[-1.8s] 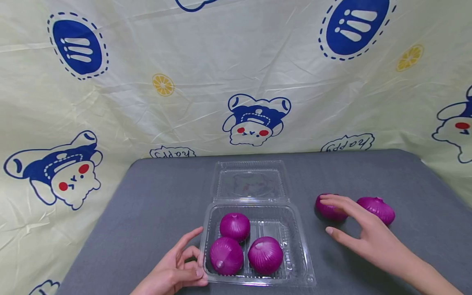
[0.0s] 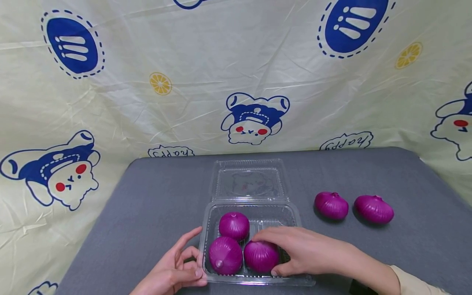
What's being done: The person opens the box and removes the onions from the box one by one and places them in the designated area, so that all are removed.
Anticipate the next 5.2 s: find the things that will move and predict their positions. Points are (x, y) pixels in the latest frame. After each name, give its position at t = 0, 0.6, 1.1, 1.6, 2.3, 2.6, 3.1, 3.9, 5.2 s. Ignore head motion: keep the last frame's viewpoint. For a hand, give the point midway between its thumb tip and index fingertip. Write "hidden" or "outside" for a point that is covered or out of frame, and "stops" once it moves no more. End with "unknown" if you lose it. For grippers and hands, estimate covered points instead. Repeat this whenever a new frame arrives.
purple onion: (262, 256) (263, 247) (269, 233) (279, 231) (298, 234) (301, 236) (316, 228) (361, 219) (423, 207)
right hand: (269, 256) (271, 247) (277, 234) (287, 231) (304, 235) (306, 239) (321, 232) (358, 220) (425, 204)

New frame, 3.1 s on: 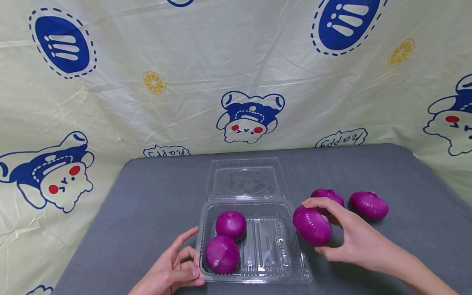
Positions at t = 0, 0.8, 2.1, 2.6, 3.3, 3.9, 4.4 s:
purple onion: (312, 225) (356, 215) (416, 203) (423, 203) (407, 204) (402, 203) (402, 205)
right hand: (316, 229) (353, 216) (418, 199) (419, 200) (412, 199) (408, 198) (413, 189)

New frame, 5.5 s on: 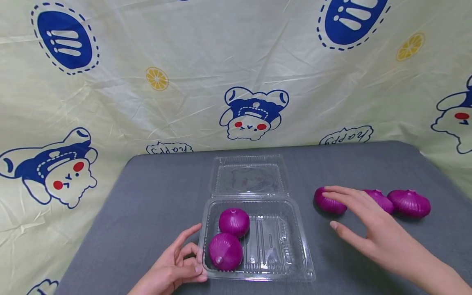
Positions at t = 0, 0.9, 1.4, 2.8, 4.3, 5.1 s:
purple onion: (225, 252) (225, 252) (225, 252) (225, 251) (254, 236) (274, 227)
right hand: (332, 211) (270, 248) (247, 246) (235, 251) (257, 236) (278, 228)

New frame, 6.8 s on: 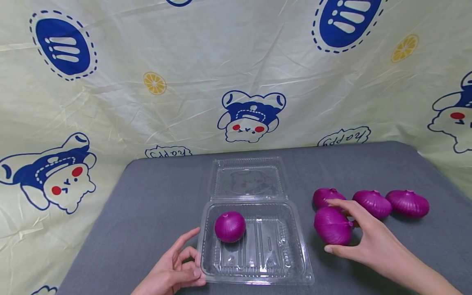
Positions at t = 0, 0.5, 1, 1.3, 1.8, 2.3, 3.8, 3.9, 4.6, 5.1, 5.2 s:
purple onion: (333, 226) (342, 234) (344, 232) (342, 230) stops
purple onion: (230, 227) (230, 227) (230, 227) (230, 227) (230, 227) (230, 227) (230, 227) (230, 227) (228, 228) (226, 237) (227, 240)
right hand: (331, 223) (340, 234) (345, 232) (348, 230) (353, 226) (334, 221) (262, 222) (257, 222) (238, 225) (232, 237) (233, 239)

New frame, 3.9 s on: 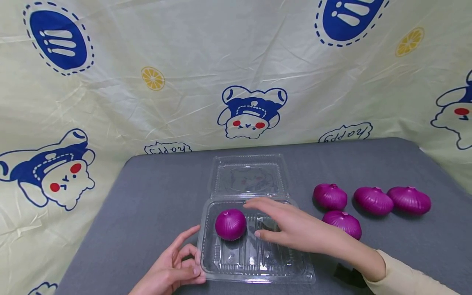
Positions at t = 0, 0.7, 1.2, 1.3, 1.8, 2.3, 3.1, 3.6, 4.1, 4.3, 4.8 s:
purple onion: (231, 225) (229, 226) (226, 235) (227, 237) (231, 242) (241, 240) (271, 240) (292, 243) (320, 235) (333, 231) (362, 228)
right hand: (258, 220) (239, 223) (233, 235) (234, 237) (237, 241) (248, 239) (279, 239) (296, 244) (323, 238) (334, 234) (363, 231)

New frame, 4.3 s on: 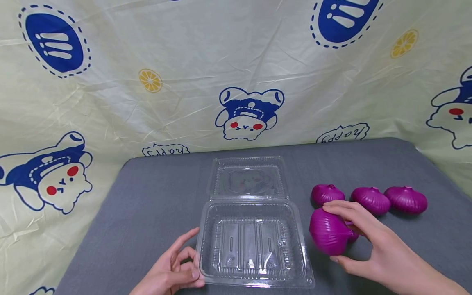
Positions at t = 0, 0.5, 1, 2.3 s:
purple onion: (330, 231) (359, 228) (382, 231) (384, 231)
right hand: (332, 235) (360, 230) (380, 229) (386, 228)

